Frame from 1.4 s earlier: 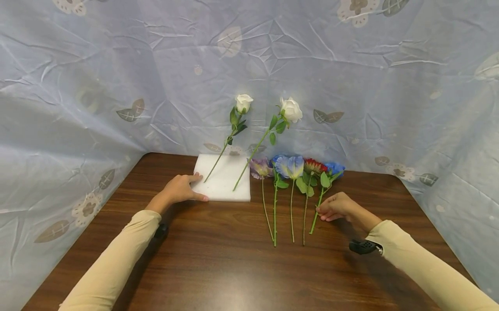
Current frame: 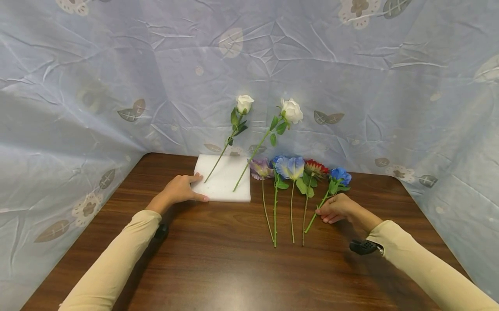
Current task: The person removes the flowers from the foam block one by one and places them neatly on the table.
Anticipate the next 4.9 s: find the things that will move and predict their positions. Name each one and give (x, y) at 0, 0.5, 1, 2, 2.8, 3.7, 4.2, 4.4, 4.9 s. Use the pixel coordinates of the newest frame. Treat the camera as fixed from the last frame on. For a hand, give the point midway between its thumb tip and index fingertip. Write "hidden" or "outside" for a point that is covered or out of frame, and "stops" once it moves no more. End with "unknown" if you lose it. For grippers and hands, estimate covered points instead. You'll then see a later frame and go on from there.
large white rose with light green stem: (266, 136) (266, 136) (266, 136) (266, 136) (266, 136) (265, 136) (254, 131) (250, 131) (245, 130)
right hand: (315, 212) (313, 205) (299, 191) (264, 171) (244, 174) (238, 176) (234, 177) stops

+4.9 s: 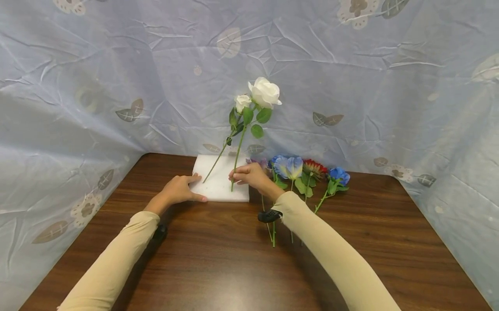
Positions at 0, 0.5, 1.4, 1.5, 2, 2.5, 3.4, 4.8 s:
large white rose with light green stem: (244, 130) (246, 130) (269, 138) (273, 141) (297, 151) (323, 161) (345, 179) (348, 196)
right hand: (231, 176) (235, 176) (266, 189) (270, 191) (293, 199) (316, 206) (337, 220) (342, 229)

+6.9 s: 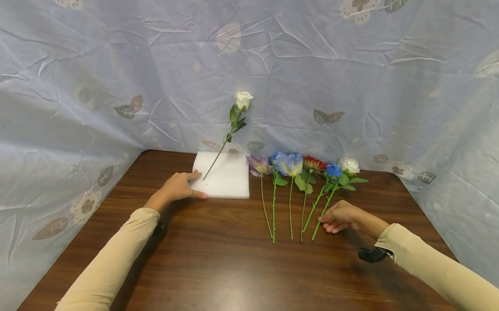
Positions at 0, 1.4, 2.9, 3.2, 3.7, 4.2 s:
right hand: (317, 221) (307, 208) (226, 164) (220, 162) (217, 165) (215, 165)

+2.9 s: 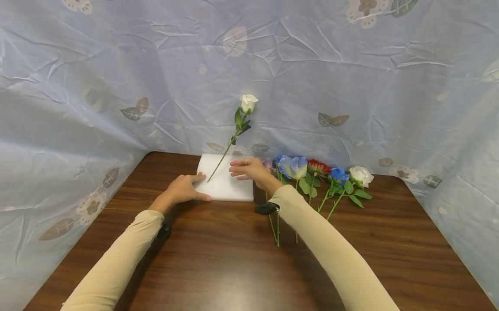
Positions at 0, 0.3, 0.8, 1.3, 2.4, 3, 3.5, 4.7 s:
small white rose with dark leaves: (235, 136) (235, 136) (235, 136) (235, 136) (225, 136) (219, 137) (213, 137) (224, 129)
right hand: (231, 166) (225, 164) (221, 167) (219, 167) (210, 169) (207, 170) (206, 170) (229, 173)

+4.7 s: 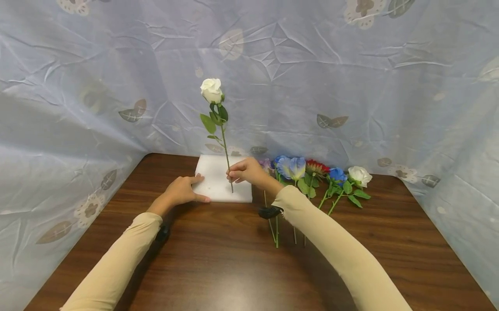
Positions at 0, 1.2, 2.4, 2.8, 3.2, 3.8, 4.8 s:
small white rose with dark leaves: (222, 130) (267, 148) (326, 167) (336, 173) (346, 180) (363, 190) (374, 198)
right hand: (227, 174) (278, 195) (327, 206) (332, 211) (341, 218) (352, 221) (360, 225)

